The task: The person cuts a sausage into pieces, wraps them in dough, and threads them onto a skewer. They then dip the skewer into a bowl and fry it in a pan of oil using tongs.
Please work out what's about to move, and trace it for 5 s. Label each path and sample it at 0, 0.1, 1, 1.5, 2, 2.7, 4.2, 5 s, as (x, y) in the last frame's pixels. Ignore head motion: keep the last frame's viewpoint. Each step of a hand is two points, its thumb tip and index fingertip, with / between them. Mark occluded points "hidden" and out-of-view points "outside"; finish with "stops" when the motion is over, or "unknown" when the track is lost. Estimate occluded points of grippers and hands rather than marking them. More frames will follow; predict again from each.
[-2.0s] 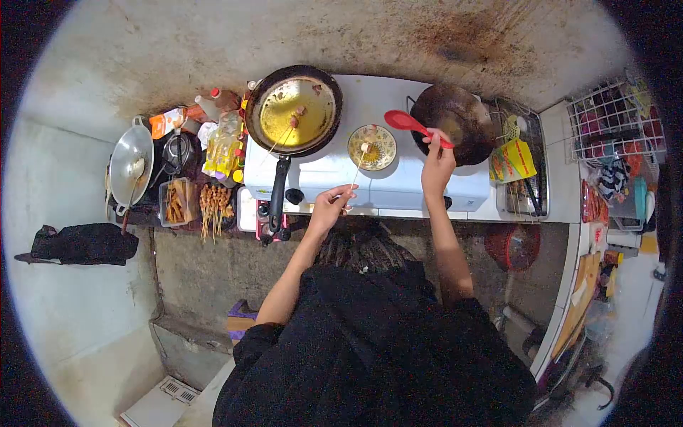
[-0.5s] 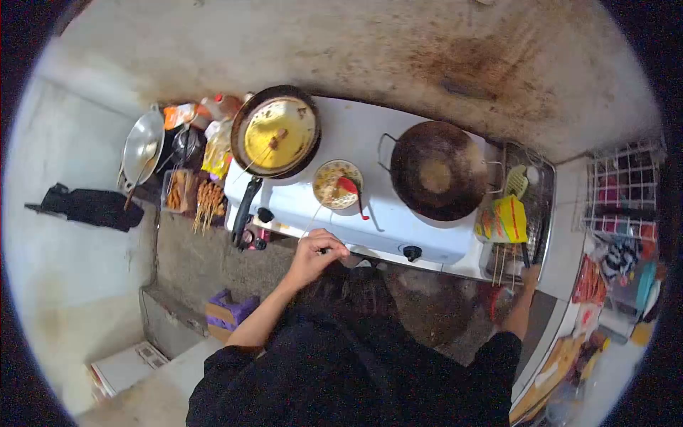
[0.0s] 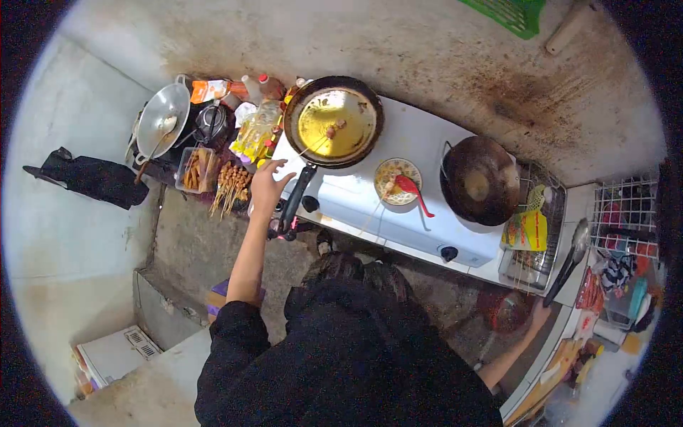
black-handled metal tongs: (567, 265) (562, 272) (390, 173) (375, 159) (367, 144) (363, 140) (346, 145) (352, 149)
left hand: (293, 175)/(284, 163) (290, 174)/(282, 163) (275, 162)/(274, 160) (278, 159)/(278, 159) (285, 162)/(287, 163) (285, 161)/(288, 162) (291, 172)/(294, 170) (288, 210)/(292, 199)
right hand: (539, 297)/(543, 304) (529, 302)/(530, 307) (415, 216)/(387, 226) (394, 165)/(412, 200) (380, 138)/(401, 175) (373, 133)/(398, 170) (358, 156)/(371, 163) (368, 156)/(389, 186)

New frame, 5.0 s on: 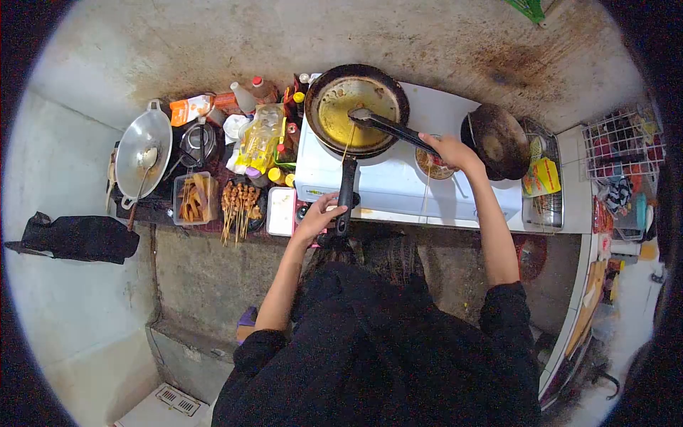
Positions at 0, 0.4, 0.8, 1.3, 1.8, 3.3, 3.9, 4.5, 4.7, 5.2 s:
right hand: (421, 135)/(440, 161) (420, 138)/(431, 159) (430, 160)/(419, 138) (423, 140)/(437, 164) (422, 141)/(436, 164) (426, 146)/(427, 150) (424, 146)/(432, 152) (425, 140)/(437, 165) (422, 146)/(430, 159) (425, 150)/(421, 147)

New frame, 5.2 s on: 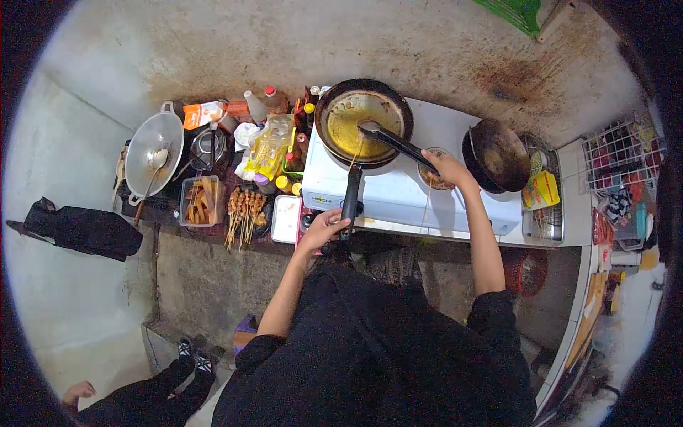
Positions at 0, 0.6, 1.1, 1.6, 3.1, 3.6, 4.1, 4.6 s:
left hand: (349, 221)/(348, 214) (347, 219)/(345, 212) (348, 219)/(345, 212) (348, 178)/(343, 179) (338, 176)/(334, 177) stops
right hand: (426, 160)/(424, 158) (423, 151)/(436, 175) (423, 150)/(434, 173) (423, 152)/(435, 173) (423, 150)/(433, 174) (421, 153)/(433, 173) (425, 146)/(432, 169) (424, 155)/(435, 176)

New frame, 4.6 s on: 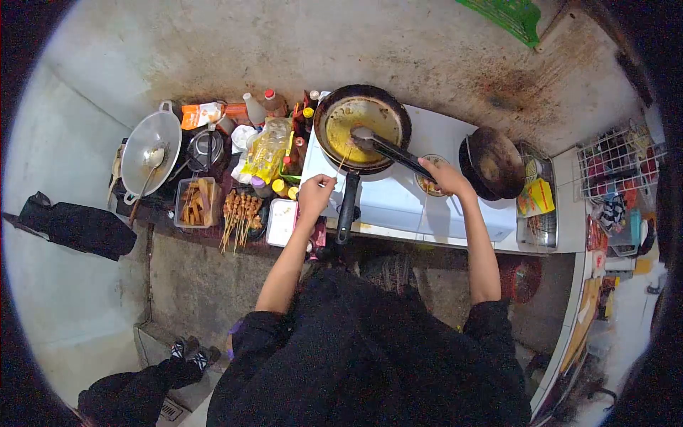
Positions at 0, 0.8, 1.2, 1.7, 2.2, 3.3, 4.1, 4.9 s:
black-handled metal tongs: (398, 154) (406, 151) (408, 147) (409, 154) (395, 147) (417, 146) (420, 150) (409, 151)
left hand: (334, 179)/(331, 183) (331, 179)/(326, 183) (329, 179)/(326, 182) (321, 177)/(325, 181) (320, 179)/(326, 182) (328, 180)/(326, 183) stops
right hand: (422, 161)/(432, 182) (432, 151)/(448, 181) (429, 151)/(444, 177) (431, 153)/(443, 181) (420, 149)/(432, 180) (441, 152)/(452, 182) (449, 158)/(456, 192) (432, 159)/(440, 176)

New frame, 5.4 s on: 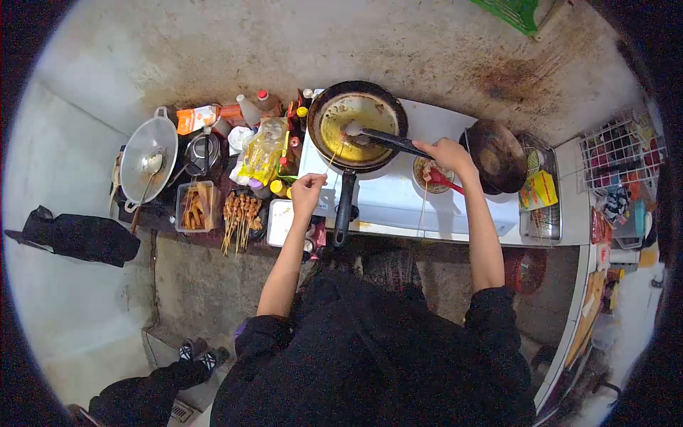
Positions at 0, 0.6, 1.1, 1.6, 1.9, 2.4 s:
black-handled metal tongs: (394, 142) (398, 145) (402, 140) (406, 141) (413, 150) (417, 155)
skewer of dough-wrapped sausage: (337, 151) (340, 152) (344, 144) (347, 138) (352, 139) (358, 142)
left hand: (324, 176)/(324, 178) (324, 175)/(324, 181) (306, 190)/(315, 196) (312, 206)/(317, 204) (322, 213)/(320, 206) (323, 220)/(312, 208)
right hand: (416, 144)/(437, 164) (422, 152)/(429, 157) (429, 146)/(436, 151) (436, 153)/(449, 172) (442, 161)/(453, 183) (447, 169)/(456, 190)

